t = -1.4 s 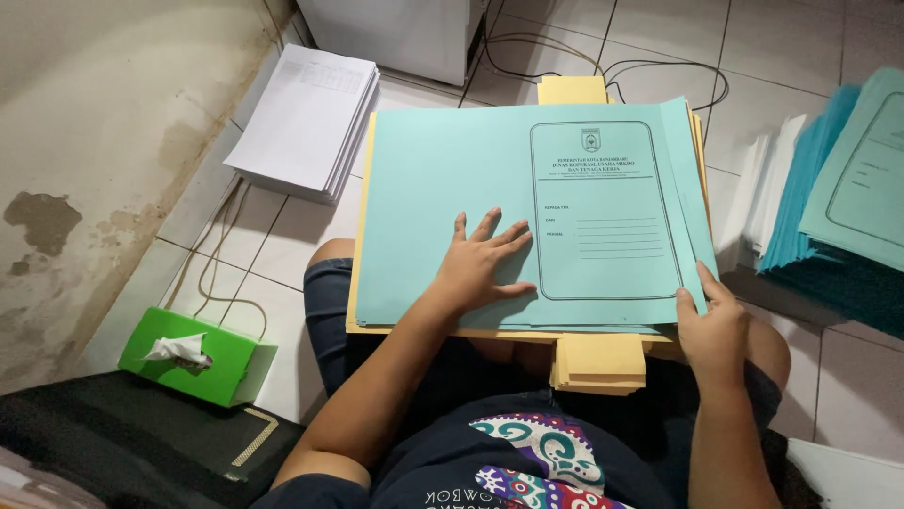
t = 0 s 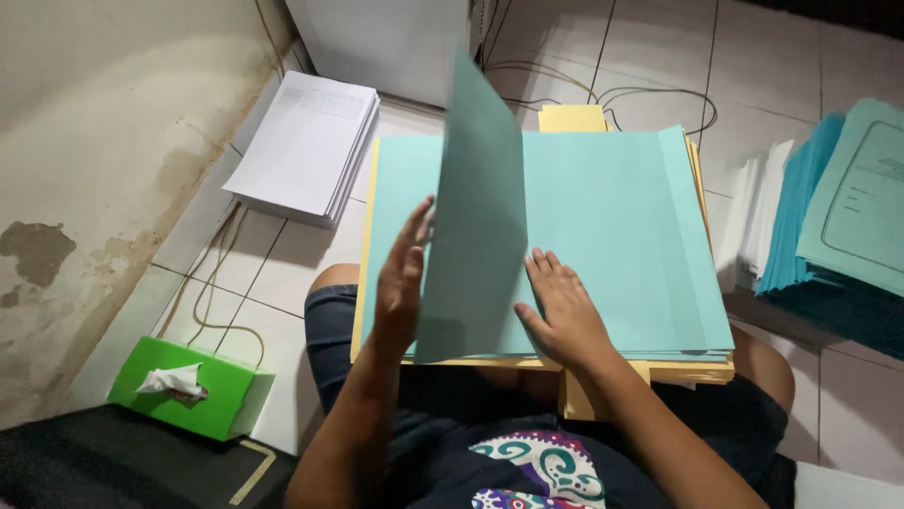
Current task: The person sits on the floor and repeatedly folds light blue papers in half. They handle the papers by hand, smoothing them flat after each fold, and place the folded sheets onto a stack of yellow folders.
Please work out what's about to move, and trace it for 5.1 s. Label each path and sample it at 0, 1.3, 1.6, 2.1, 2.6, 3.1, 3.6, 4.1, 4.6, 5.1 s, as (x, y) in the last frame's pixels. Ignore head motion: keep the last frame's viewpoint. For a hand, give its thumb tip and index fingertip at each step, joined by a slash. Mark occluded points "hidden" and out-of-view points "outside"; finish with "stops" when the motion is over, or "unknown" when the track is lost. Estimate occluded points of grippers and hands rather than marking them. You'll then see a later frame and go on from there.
light blue printed paper folder: (544, 240) (534, 246) (524, 245) (533, 246) stops
left hand: (414, 253)/(426, 204) (540, 202)/(534, 170) (559, 215)/(545, 171) (568, 220)/(545, 170) (566, 217)/(546, 168) (556, 249)/(533, 207) (543, 193)/(529, 160) (547, 198)/(525, 169) (519, 273)/(508, 234) (511, 271)/(503, 232)
right hand: (515, 305)/(525, 261) (640, 283)/(670, 253) (639, 233)/(662, 204) (652, 281)/(668, 246) (629, 167)/(649, 143) (635, 275)/(677, 247) (638, 276)/(681, 243) (635, 275)/(676, 247) (536, 268)/(548, 231) (525, 167)/(535, 140)

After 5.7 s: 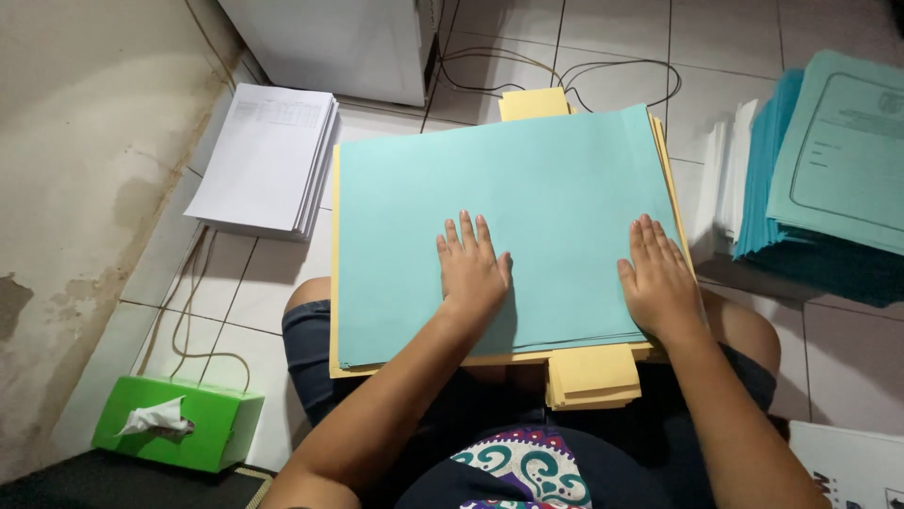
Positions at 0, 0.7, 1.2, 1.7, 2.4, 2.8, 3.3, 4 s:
light blue printed paper folder: (847, 148) (847, 148) (847, 148) (847, 148) (847, 148) (880, 179) (899, 161) (590, 196)
left hand: (505, 256)/(479, 222) (529, 156)/(510, 123) (559, 235)/(548, 197) (744, 214)/(750, 208) (770, 210)/(772, 199) (815, 196)/(803, 193) (828, 164)/(818, 175) (490, 260)/(495, 241)
right hand: (620, 264)/(634, 228) (598, 209)/(614, 177) (617, 246)/(635, 212) (802, 281)/(819, 245) (794, 259)/(855, 230) (797, 254)/(862, 226) (868, 279)/outside (668, 276)/(694, 236)

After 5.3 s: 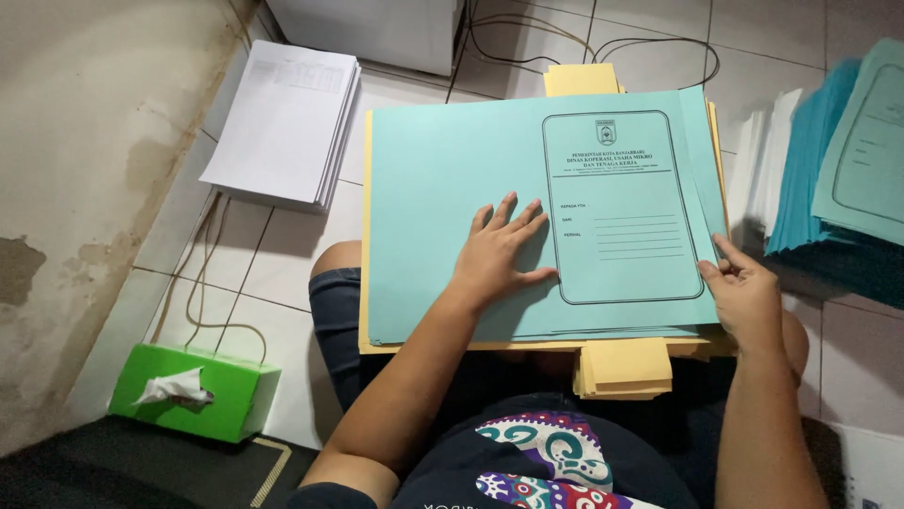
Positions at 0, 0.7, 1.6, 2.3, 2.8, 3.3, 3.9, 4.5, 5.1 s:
light blue printed paper folder: (621, 209) (634, 208) (557, 225) (556, 216) (543, 220) stops
left hand: (553, 274)/(544, 216) (560, 280)/(550, 216) (420, 211)/(421, 172) (513, 158)/(511, 124) (512, 159)/(505, 127) (509, 159)/(505, 124) (564, 154)/(535, 121) (566, 158)/(545, 121) (577, 271)/(561, 232)
right hand: (703, 265)/(719, 235) (704, 266)/(718, 235) (537, 285)/(548, 241) (540, 281)/(546, 237) (518, 146)/(521, 111) (583, 233)/(600, 193) (655, 239)/(691, 207) (651, 142)/(670, 115) (672, 254)/(695, 215)

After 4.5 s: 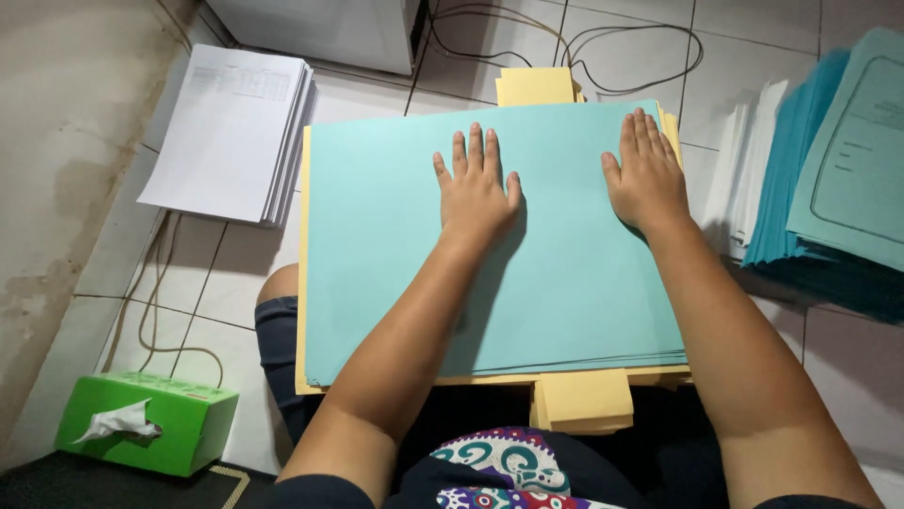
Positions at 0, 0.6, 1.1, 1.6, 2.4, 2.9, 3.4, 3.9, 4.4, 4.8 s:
left hand: (513, 176)/(490, 134) (521, 303)/(506, 258) (507, 147)/(482, 112) (508, 142)/(481, 108) (539, 156)/(563, 112) (636, 150)/(630, 119) (529, 207)/(526, 162) (487, 217)/(476, 179) (487, 221)/(478, 182) (518, 239)/(523, 194)
right hand: (605, 155)/(627, 123) (628, 278)/(654, 235) (626, 286)/(655, 238) (588, 142)/(619, 98) (627, 345)/(650, 289) (644, 398)/(671, 328) (640, 372)/(665, 316) (495, 256)/(495, 209) (572, 163)/(600, 129) (630, 309)/(648, 265)

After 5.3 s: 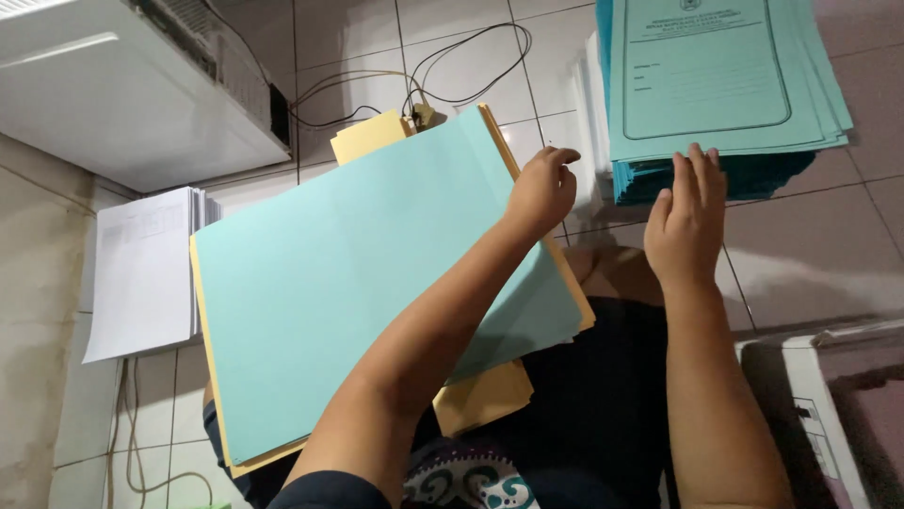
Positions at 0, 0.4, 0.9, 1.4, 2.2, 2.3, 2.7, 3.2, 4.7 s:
light blue printed paper folder: (706, 64) (701, 59) (707, 59) (616, 97) (420, 241) (424, 245) (422, 247) (417, 247) (414, 248)
left hand: (565, 172)/(579, 159) (594, 158)/(603, 148) (638, 111)/(612, 122) (510, 196)/(545, 170) (355, 311)/(335, 263) (358, 318)/(335, 262) (363, 323)/(333, 261) (363, 326)/(344, 268) (367, 326)/(347, 271)
right hand: (666, 187)/(675, 154) (675, 187)/(682, 150) (661, 199)/(686, 146) (719, 228)/(699, 226) (502, 297)/(511, 247) (505, 296)/(517, 247) (506, 300)/(517, 248) (501, 299)/(511, 251) (521, 231)/(471, 242)

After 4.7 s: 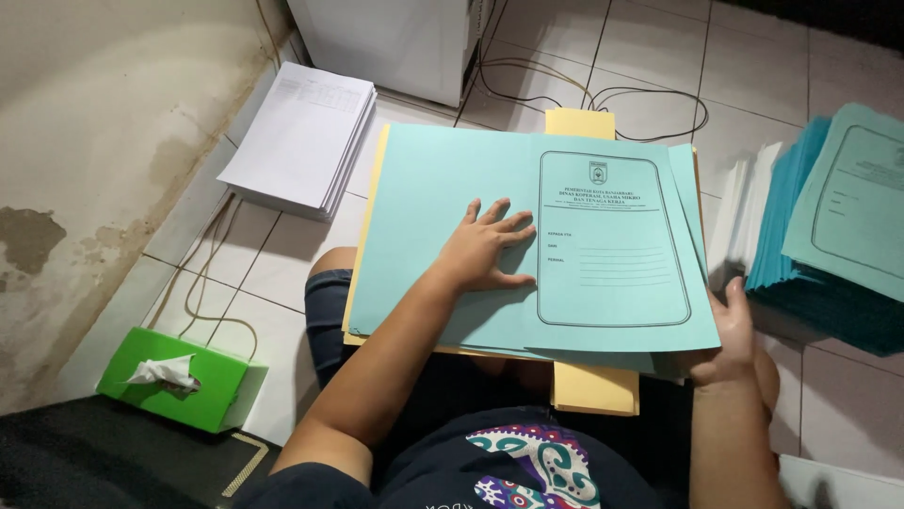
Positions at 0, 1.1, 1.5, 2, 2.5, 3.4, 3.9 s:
light blue printed paper folder: (616, 240) (536, 235) (539, 241) (535, 242) (523, 245) (537, 246) (537, 246)
left hand: (534, 285)/(535, 230) (565, 248)/(599, 219) (549, 194)/(549, 162) (548, 193)/(547, 163) (561, 199)/(538, 161) (566, 197)/(546, 156) (549, 306)/(542, 265)
right hand: (737, 274)/(674, 261) (508, 291)/(517, 242) (527, 278)/(542, 245) (634, 270)/(678, 250) (647, 268)/(667, 237) (637, 214)/(659, 184) (633, 253)/(665, 223)

